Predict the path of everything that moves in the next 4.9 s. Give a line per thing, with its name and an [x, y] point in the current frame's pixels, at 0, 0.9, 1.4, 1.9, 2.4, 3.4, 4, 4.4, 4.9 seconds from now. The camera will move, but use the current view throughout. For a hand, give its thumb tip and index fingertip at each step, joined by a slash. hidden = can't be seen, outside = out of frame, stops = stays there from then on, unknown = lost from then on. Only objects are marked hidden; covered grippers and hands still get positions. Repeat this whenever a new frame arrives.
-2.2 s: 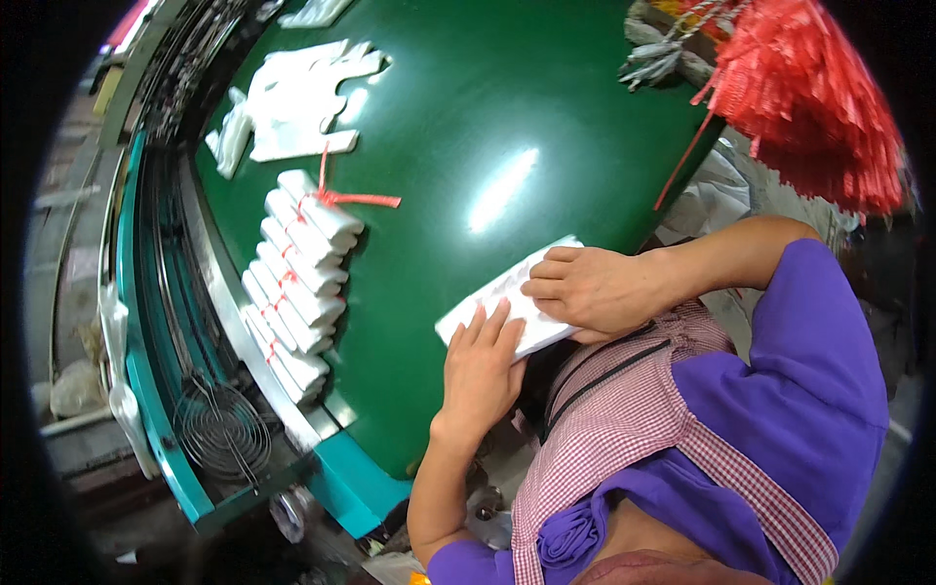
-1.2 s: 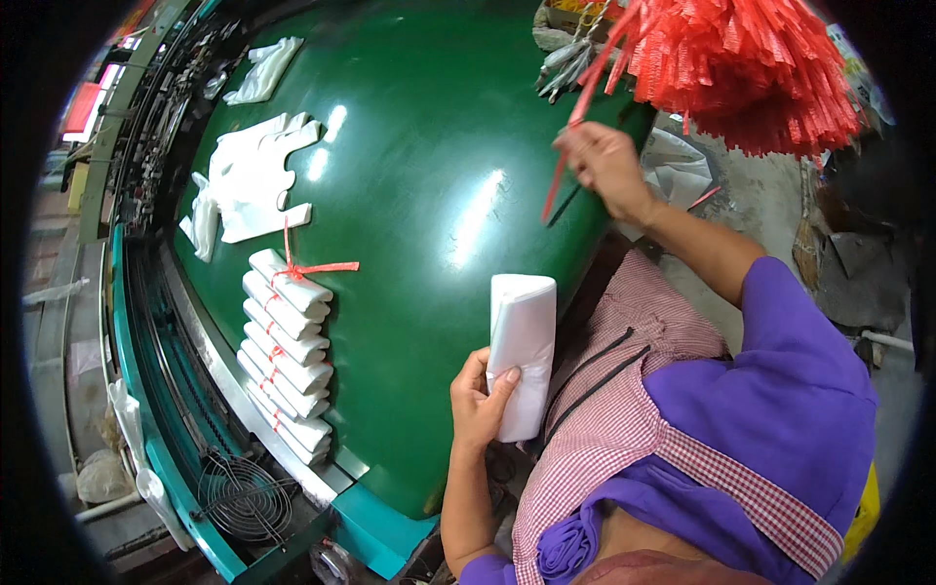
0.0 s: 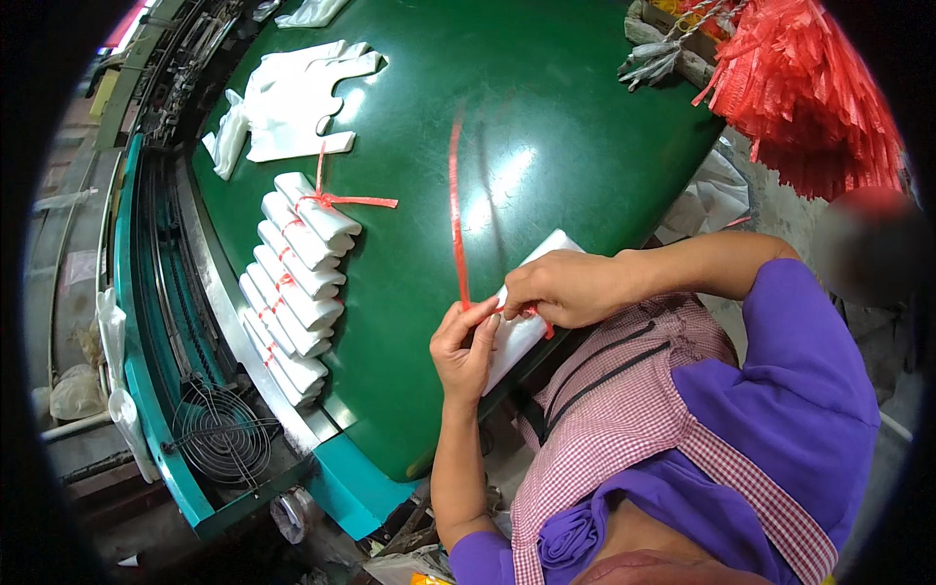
folded white plastic bag bundle: [524, 313] [533, 306] [448, 269] [314, 209] [308, 195] [316, 190] stops
red plastic tie string: [465, 292] [487, 324] [437, 249] [320, 187] [324, 174] stops
stack of white plastic bags: [297, 99] [297, 99] [297, 99] [297, 99] [300, 108] [445, 188] [456, 206] [456, 206] [462, 224]
left hand: [493, 315]/[491, 298] [505, 322]/[501, 324] [401, 286]/[407, 285] [359, 211]/[339, 193] [364, 219]/[351, 207] [529, 335]/[505, 279] [523, 370]/[504, 327] [492, 336]/[496, 319] [503, 366]/[509, 336]
right hand: [536, 317]/[514, 318] [523, 323]/[523, 316] [490, 249]/[446, 227] [345, 204]/[334, 201] [355, 109]/[351, 103] [425, 190]/[407, 149] [630, 275]/[565, 251] [607, 247]/[582, 249] [619, 269]/[589, 264]

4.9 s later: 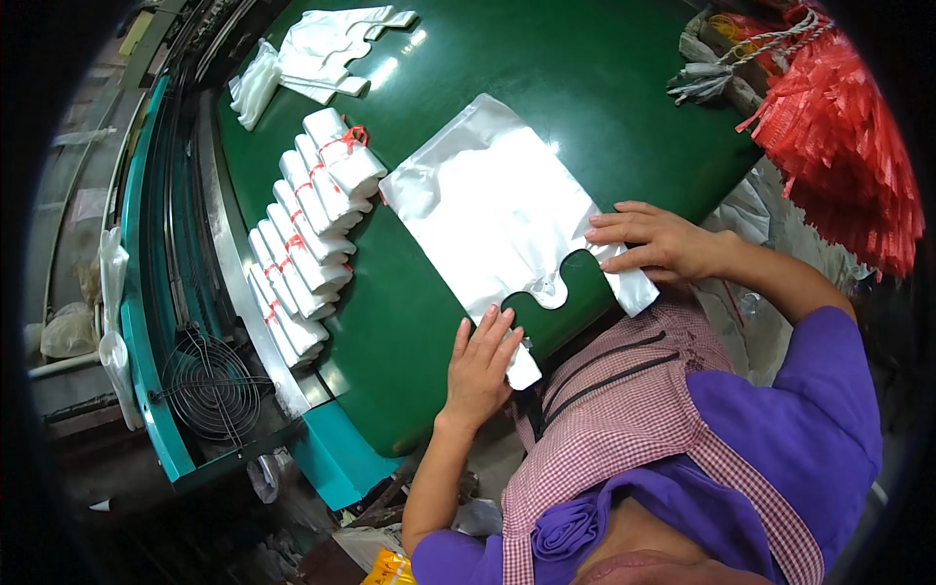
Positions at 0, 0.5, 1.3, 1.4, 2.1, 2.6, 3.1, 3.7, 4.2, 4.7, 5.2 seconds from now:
stack of white plastic bags: [490, 208] [489, 199] [480, 193] [479, 193] [474, 189] [470, 178] [472, 177] [469, 179] stops
left hand: [507, 356]/[518, 327] [505, 269]/[506, 257] [504, 248]/[501, 218] [506, 255]/[507, 224] [529, 271]/[532, 243] [511, 225]/[503, 239] [495, 209]/[489, 209] [513, 243]/[503, 207] stops
right hand: [637, 278]/[609, 269] [610, 268]/[597, 259] [535, 247]/[535, 234] [537, 246]/[536, 235] [538, 233]/[516, 212] [542, 238]/[512, 199] [531, 243]/[502, 191] [529, 241]/[503, 188] [528, 240]/[502, 189] [544, 260]/[497, 183] [680, 574]/outside

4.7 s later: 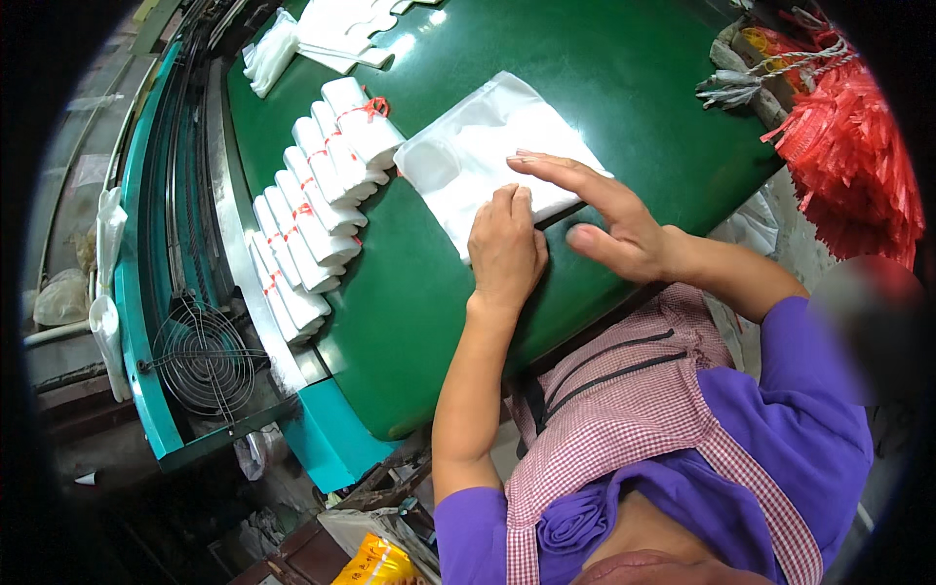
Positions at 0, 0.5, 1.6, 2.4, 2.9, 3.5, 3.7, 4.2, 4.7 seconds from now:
stack of white plastic bags: [494, 161] [496, 164] [507, 148] [530, 235] [521, 251] [533, 250] [540, 265] [514, 333] [529, 323]
red plastic tie string: hidden hidden hidden hidden hidden hidden hidden [756, 117] [747, 96]
left hand: [526, 230]/[524, 193] [522, 227]/[521, 193] [534, 215]/[534, 184] [509, 293]/[526, 266] [490, 281]/[501, 261] [482, 265]/[476, 247] [527, 275]/[511, 244] [515, 343]/[511, 308] [522, 338]/[525, 296]
right hand: [572, 247]/[527, 165] [717, 564]/outside outside [561, 202]/[529, 175] [580, 247]/[543, 247] [530, 224]/[534, 207] [643, 155]/[627, 142] [547, 255]/[544, 273] [713, 100]/[702, 105]

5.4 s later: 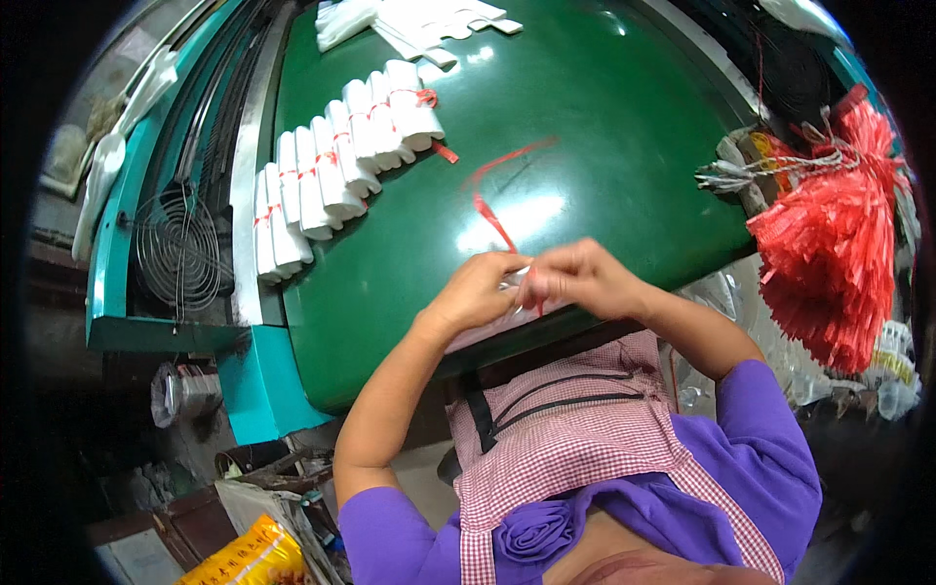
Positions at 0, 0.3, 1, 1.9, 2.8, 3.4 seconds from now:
stack of white plastic bags: [505, 303] [513, 289] [515, 281] [378, 143] hidden hidden
red plastic tie string: [509, 249] [488, 259] [501, 276] [373, 128] hidden hidden
bunch of tied white bag bundles: [339, 164] [339, 164] [339, 164] [347, 174] [350, 191] [444, 291]
left hand: [526, 295]/[536, 270] [509, 270]/[510, 256] [494, 273]/[485, 275] [377, 155]/[345, 136] [325, 202]/[280, 185] [422, 331]/[361, 311]
right hand: [533, 287]/[531, 301] [539, 302]/[529, 292] [525, 285]/[530, 275] [386, 133]/[412, 84] [389, 160]/[397, 105] [496, 276]/[520, 200]

